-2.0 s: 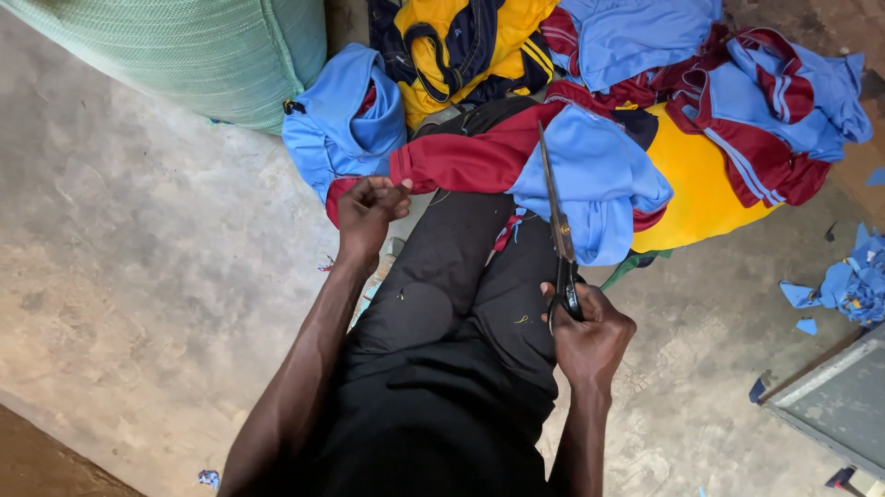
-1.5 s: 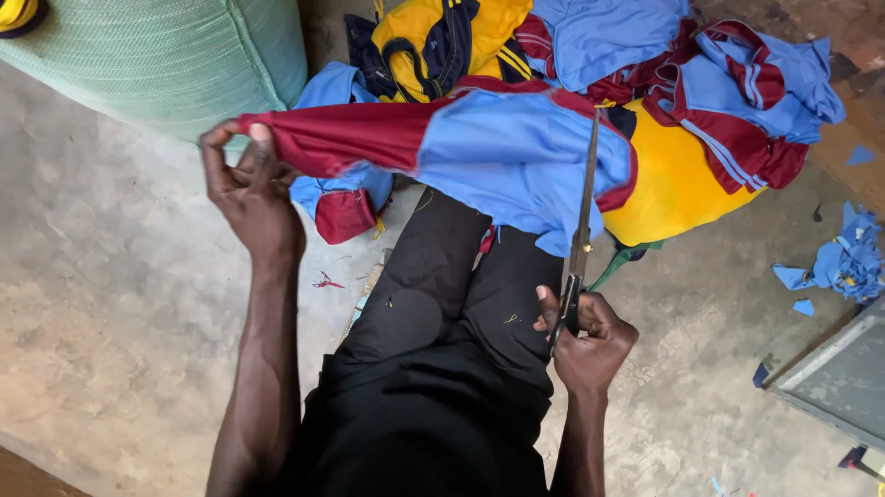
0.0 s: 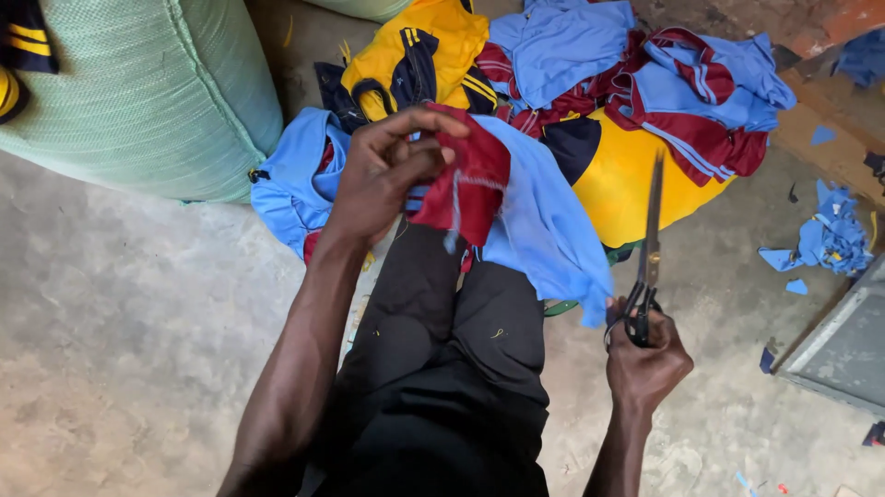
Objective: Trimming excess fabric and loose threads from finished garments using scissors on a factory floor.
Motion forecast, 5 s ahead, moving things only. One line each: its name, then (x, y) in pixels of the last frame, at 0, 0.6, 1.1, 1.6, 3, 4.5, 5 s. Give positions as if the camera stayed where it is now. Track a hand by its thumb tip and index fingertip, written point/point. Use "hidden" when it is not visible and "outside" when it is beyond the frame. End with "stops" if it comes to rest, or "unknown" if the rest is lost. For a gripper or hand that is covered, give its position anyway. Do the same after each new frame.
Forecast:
large black-handled scissors: (650, 260) (512, 280) (561, 257) (526, 274) (515, 271) (511, 277) (506, 270)
left hand: (450, 152)/(456, 137) (441, 130)/(454, 113) (438, 159)/(441, 137) (443, 182)/(459, 157) (462, 197)/(462, 198) (466, 206)/(456, 157) (479, 223)/(463, 145)
right hand: (620, 310)/(632, 310) (508, 336)/(538, 347) (539, 313)/(566, 323) (524, 325)/(551, 332) (525, 316)/(545, 324) (503, 324)/(536, 344) (487, 321)/(536, 345)

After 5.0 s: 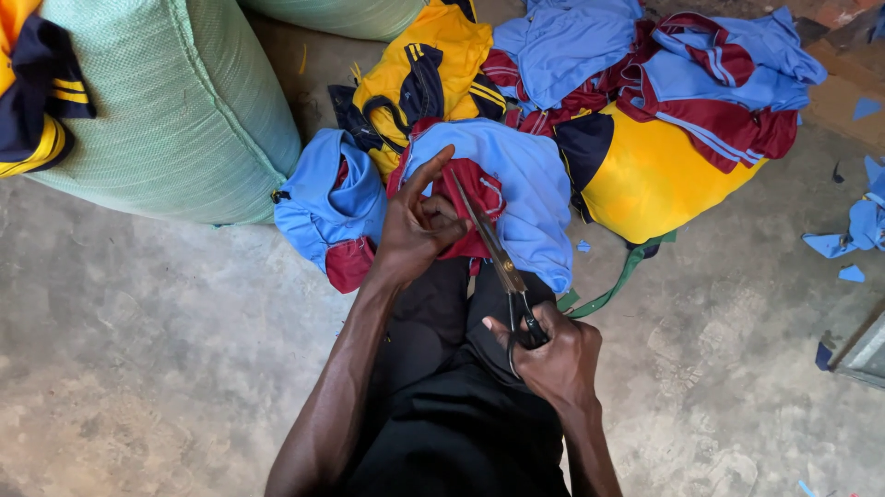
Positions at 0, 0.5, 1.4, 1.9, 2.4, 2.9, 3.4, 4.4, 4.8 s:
left hand: (474, 224)/(451, 149) (454, 185)/(444, 136) (464, 221)/(451, 132) (456, 193)/(435, 115) (460, 199)/(428, 117) (471, 202)/(450, 137) (466, 202)/(446, 116) (463, 192)/(442, 137) (434, 179)/(445, 137)
right hand: (491, 321)/(542, 341) (496, 312)/(526, 335) (499, 307)/(532, 330) (498, 307)/(535, 324) (501, 309)/(537, 329) (503, 303)/(537, 329) (496, 300)/(537, 318) (505, 301)/(540, 325) (521, 323)/(540, 336)

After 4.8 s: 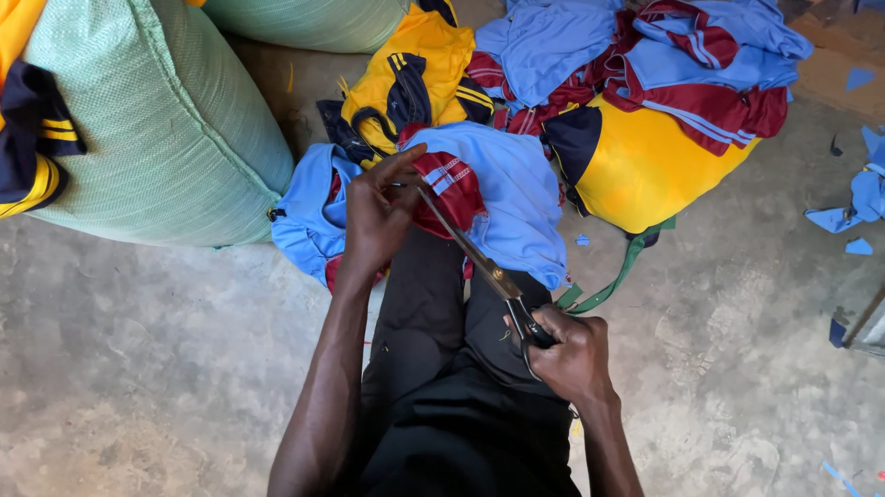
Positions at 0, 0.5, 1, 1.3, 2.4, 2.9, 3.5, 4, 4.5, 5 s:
large black-handled scissors: (496, 276) (500, 268) (504, 266) (509, 266) (507, 263) (519, 260) (510, 258) (531, 254) (542, 253) (540, 258)
left hand: (416, 186)/(422, 144) (411, 188)/(399, 188) (401, 181)/(380, 163) (409, 176)/(370, 157) (425, 182)/(388, 176) (425, 183)/(408, 158) (434, 192)/(433, 186) (421, 189)/(402, 168) (292, 173)/(316, 185) (460, 200)/(466, 196)
right hand: (513, 322)/(532, 334) (529, 323)/(534, 327) (526, 322)/(534, 326) (539, 318)/(537, 322) (526, 301)/(540, 322) (547, 324)/(548, 311) (546, 309)/(549, 309) (558, 310)/(558, 308) (563, 316)/(563, 310) (560, 321)/(562, 312)

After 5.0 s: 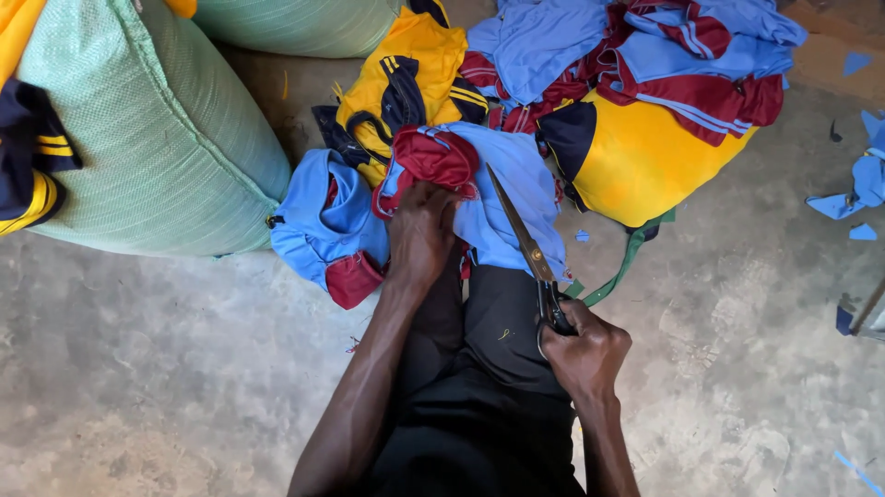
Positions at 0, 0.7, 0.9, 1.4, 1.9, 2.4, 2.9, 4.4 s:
large black-handled scissors: (535, 257) (528, 255) (529, 259) (533, 259) (541, 227) (525, 218) (538, 205) (533, 243)
light blue and maroon garment: (481, 189) (475, 192) (479, 188) (481, 187) (467, 186) (467, 186) (467, 186) (472, 208)
left hand: (452, 202)/(458, 197) (461, 205)/(459, 191) (467, 182)/(457, 175) (387, 172)/(390, 165) (323, 215)/(293, 198) (351, 213)/(349, 210) (348, 214)/(362, 225) (419, 232)/(416, 235)
right hand: (557, 319)/(559, 310) (553, 317)/(552, 314) (555, 318)/(553, 318) (556, 316)/(558, 319) (566, 291)/(565, 286) (546, 288)/(551, 270) (526, 255)/(554, 255) (566, 307)/(569, 288)

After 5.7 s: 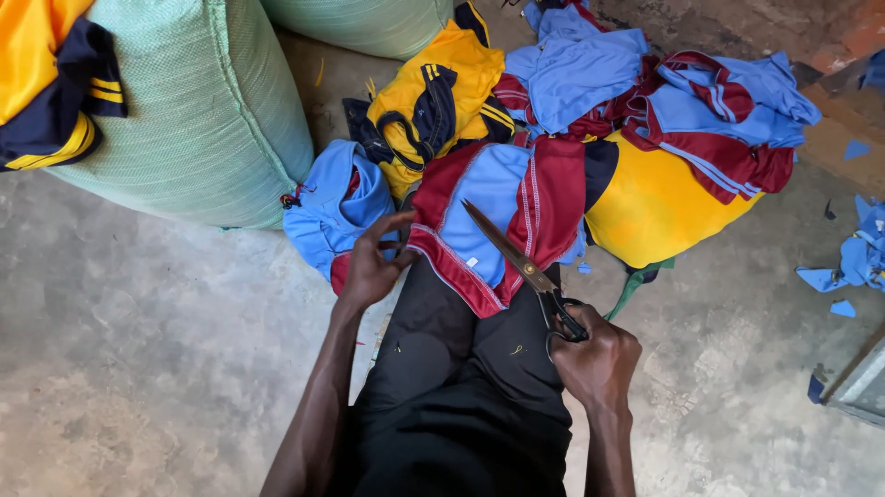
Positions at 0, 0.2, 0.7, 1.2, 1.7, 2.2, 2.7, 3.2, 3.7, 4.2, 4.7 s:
large black-handled scissors: (528, 269) (526, 274) (540, 268) (542, 271) (530, 257) (547, 192) (640, 227) (602, 267) (595, 275) (602, 293) (598, 290)
light blue and maroon garment: (501, 221) (509, 220) (513, 214) (517, 213) (511, 214) (515, 211) (518, 229) stops
left hand: (416, 251)/(416, 215) (463, 239)/(464, 192) (441, 208)/(446, 182) (454, 186)/(454, 187) (390, 195)/(402, 155) (455, 189)/(457, 172) (439, 208)/(432, 173) (538, 236)/(553, 229) (528, 225)/(546, 208) (537, 214)/(548, 213) (508, 224)/(526, 219)
right hand: (568, 333)/(566, 307) (561, 335)/(564, 316) (568, 332)/(572, 314) (574, 341)/(574, 320) (559, 322)/(562, 302) (562, 251)/(569, 233) (623, 272)/(640, 280) (597, 314)/(610, 314) (603, 331)/(611, 322) (624, 366)/(637, 342) (617, 351)/(629, 340)

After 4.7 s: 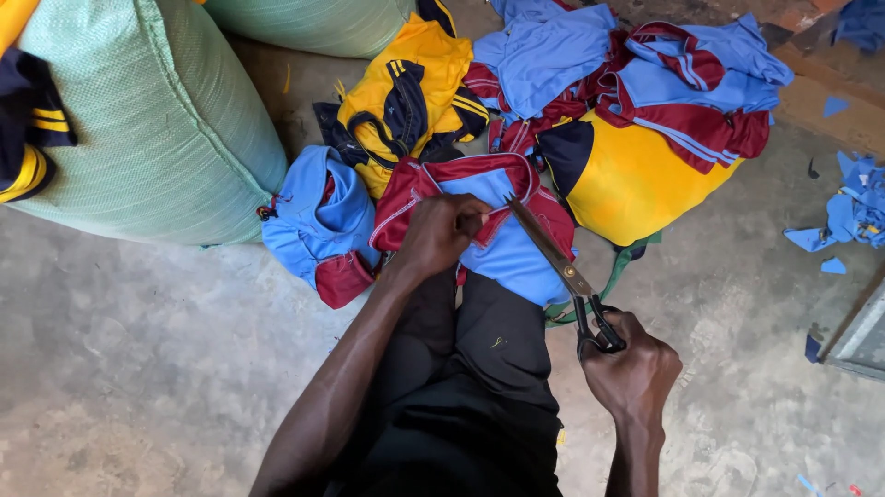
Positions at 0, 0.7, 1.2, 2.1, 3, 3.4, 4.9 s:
large black-handled scissors: (570, 273) (599, 276) (602, 281) (573, 264) (564, 244) (578, 240) (884, 258)
light blue and maroon garment: (476, 220) (479, 218) (491, 218) (481, 219) (477, 221) (485, 216) (456, 224)
left hand: (472, 216)/(490, 210) (536, 212)/(529, 207) (422, 142)/(427, 89) (511, 187)/(511, 189) (486, 216)/(480, 210) (392, 182)/(398, 171) (159, 112)/(149, 89)
right hand: (593, 333)/(604, 321) (619, 348)/(624, 323) (620, 346)/(629, 329) (607, 328)/(608, 312) (581, 310)/(586, 297) (587, 301)/(594, 292) (744, 282)/(789, 294)

